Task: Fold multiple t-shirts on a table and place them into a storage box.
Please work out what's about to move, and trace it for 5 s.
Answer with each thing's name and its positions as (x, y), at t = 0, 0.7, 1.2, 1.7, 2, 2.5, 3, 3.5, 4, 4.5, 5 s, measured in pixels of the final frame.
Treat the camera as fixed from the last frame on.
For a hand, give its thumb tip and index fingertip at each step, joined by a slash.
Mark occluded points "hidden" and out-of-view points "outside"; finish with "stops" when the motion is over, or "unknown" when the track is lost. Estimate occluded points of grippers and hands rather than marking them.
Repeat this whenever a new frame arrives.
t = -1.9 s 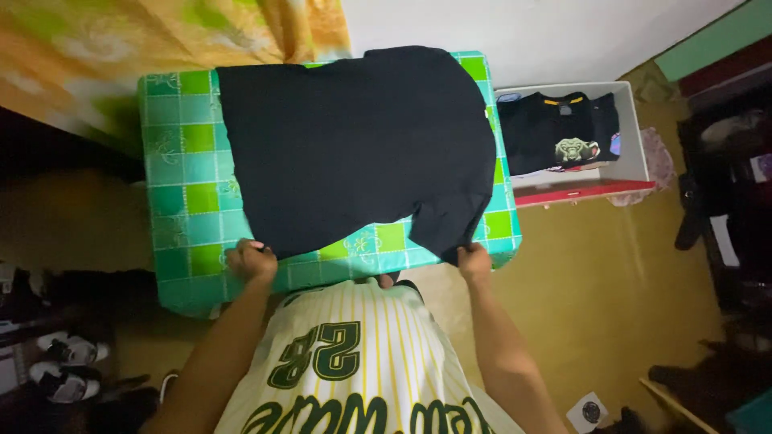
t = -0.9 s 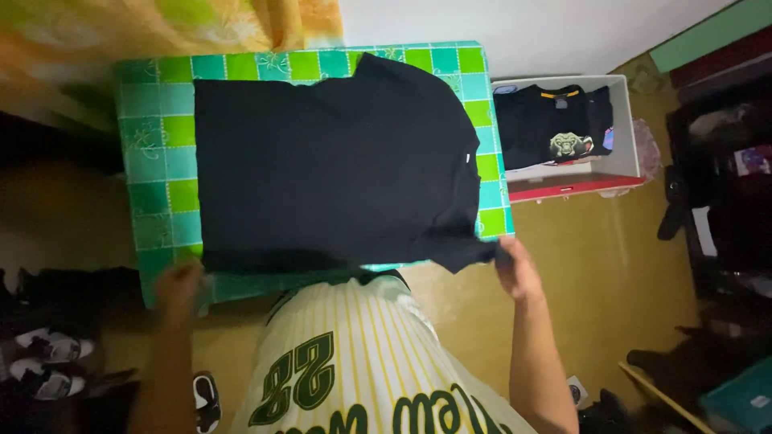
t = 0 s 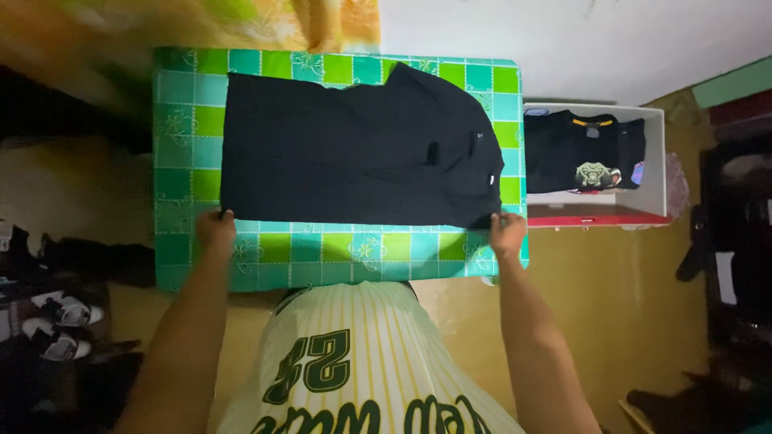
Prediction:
plain black t-shirt: (362, 154) (355, 183) (359, 196) (368, 189) (371, 187) (355, 191) (370, 182) (365, 186) (357, 184) (353, 177) (358, 185)
left hand: (229, 212)/(222, 213) (224, 249)/(216, 243) (221, 251)/(210, 240) (266, 202)/(265, 195) (352, 201)/(350, 187) (436, 180)/(433, 176) (428, 261)/(437, 251) (307, 227)/(302, 206) (249, 184)/(239, 172) (245, 122)/(236, 100) (231, 119)/(224, 116)
right hand: (493, 215)/(500, 215) (500, 250)/(501, 254) (497, 262)/(504, 265) (499, 258)/(506, 259) (507, 237)/(515, 232) (476, 180)/(480, 178) (491, 261)/(491, 240) (472, 267)/(473, 247) (484, 241)/(485, 233) (444, 115)/(457, 89) (459, 102)/(464, 103)

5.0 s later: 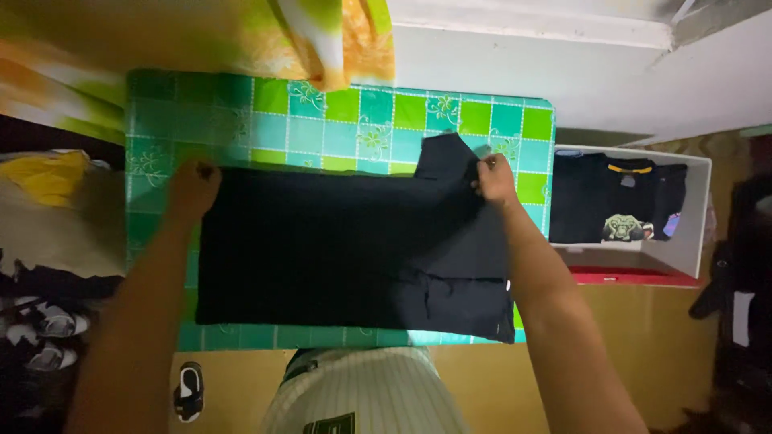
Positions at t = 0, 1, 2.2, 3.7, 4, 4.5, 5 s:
plain black t-shirt: (356, 250) (362, 294) (375, 297) (373, 297) (370, 302) (369, 299) (360, 295)
left hand: (219, 170)/(212, 165) (221, 322)/(232, 308) (447, 323)/(441, 311) (435, 335)/(436, 324) (434, 347)/(435, 340) (439, 339)/(439, 327) (425, 289)/(413, 266)
right hand: (478, 160)/(484, 160) (467, 332)/(476, 321) (474, 326)/(476, 324) (476, 346)/(489, 341) (486, 343)/(486, 338) (499, 344)/(493, 345) (487, 288)/(499, 279)

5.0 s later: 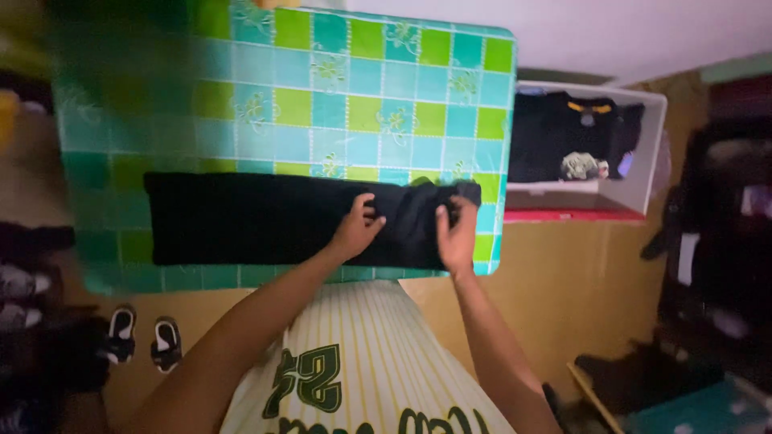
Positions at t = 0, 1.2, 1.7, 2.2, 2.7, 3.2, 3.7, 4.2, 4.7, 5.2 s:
plain black t-shirt: (311, 221) (301, 232) (286, 224) (345, 225) (400, 241) (381, 234) (439, 240) (430, 219) (514, 306) (630, 363)
left hand: (381, 219)/(369, 197) (185, 223)/(183, 206) (169, 188)/(154, 171) (242, 170)/(236, 155) (351, 196)/(339, 176) (302, 206)/(294, 193) (423, 225)/(416, 189) (399, 216)/(393, 199) (494, 329)/(517, 293) (603, 358)/(612, 319)
right hand: (441, 209)/(453, 200) (318, 249)/(331, 231) (183, 264)/(170, 235) (260, 259)/(259, 245) (391, 272)/(402, 268) (308, 268)/(332, 249) (450, 239)/(467, 229) (419, 306)/(426, 296) (501, 313)/(479, 292) (583, 329)/(569, 306)

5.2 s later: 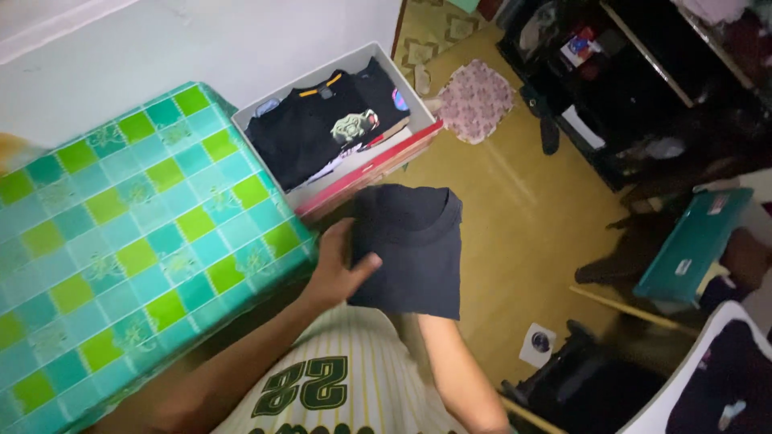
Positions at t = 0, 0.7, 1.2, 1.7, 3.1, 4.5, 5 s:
plain black t-shirt: (408, 251) (416, 166) (372, 73) (374, 84) (359, 119) stops
left hand: (378, 265)/(360, 226) (396, 144)/(380, 140) (375, 66)/(339, 65) (386, 97)/(363, 59) (306, 294)/(272, 314) outside outside
right hand: (427, 251)/(404, 241) (446, 158)/(441, 156) (415, 70)/(419, 58) (403, 94)/(382, 64) (307, 227)/(290, 206) outside outside

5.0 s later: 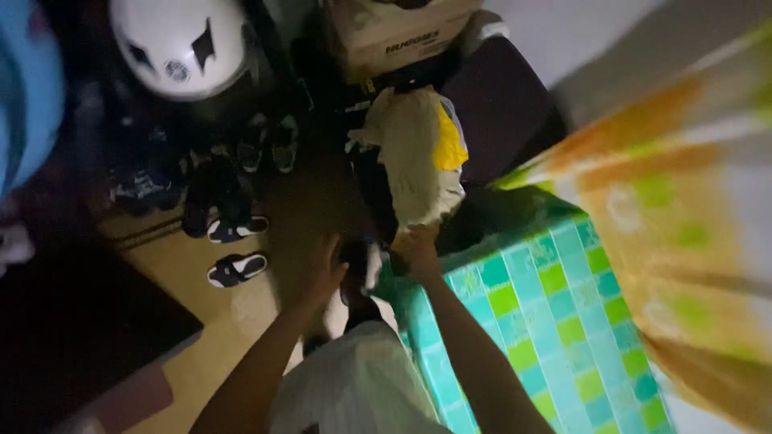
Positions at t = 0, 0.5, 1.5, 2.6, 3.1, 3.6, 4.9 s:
beige t-shirt: (410, 157) (420, 174) (488, 306) (546, 421) (534, 410) outside outside
left hand: (346, 264)/(335, 235) (356, 241)/(349, 217) (491, 214)/(513, 219) outside outside outside outside
right hand: (401, 243)/(403, 237) (426, 221)/(433, 216) outside outside outside outside outside

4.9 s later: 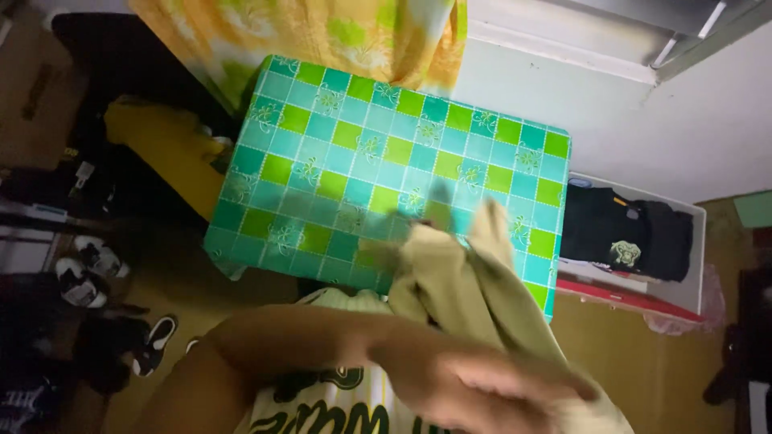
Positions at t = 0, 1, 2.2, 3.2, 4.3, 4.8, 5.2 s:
beige t-shirt: (482, 307) (431, 214) (379, 230) (376, 211) (335, 217) (304, 213) (307, 205)
left hand: (518, 415)/(569, 391) (400, 250)/(381, 226) (366, 181)/(374, 150) (356, 203)/(387, 186) (280, 185)/(342, 187) (223, 214)/(275, 195) (232, 191)/(244, 175)
right hand: (412, 221)/(417, 208) (463, 203)/(444, 184) (424, 239)/(439, 255) (393, 220)/(385, 207) (378, 223)/(364, 221) (348, 209)/(374, 228) (386, 206)/(396, 213)

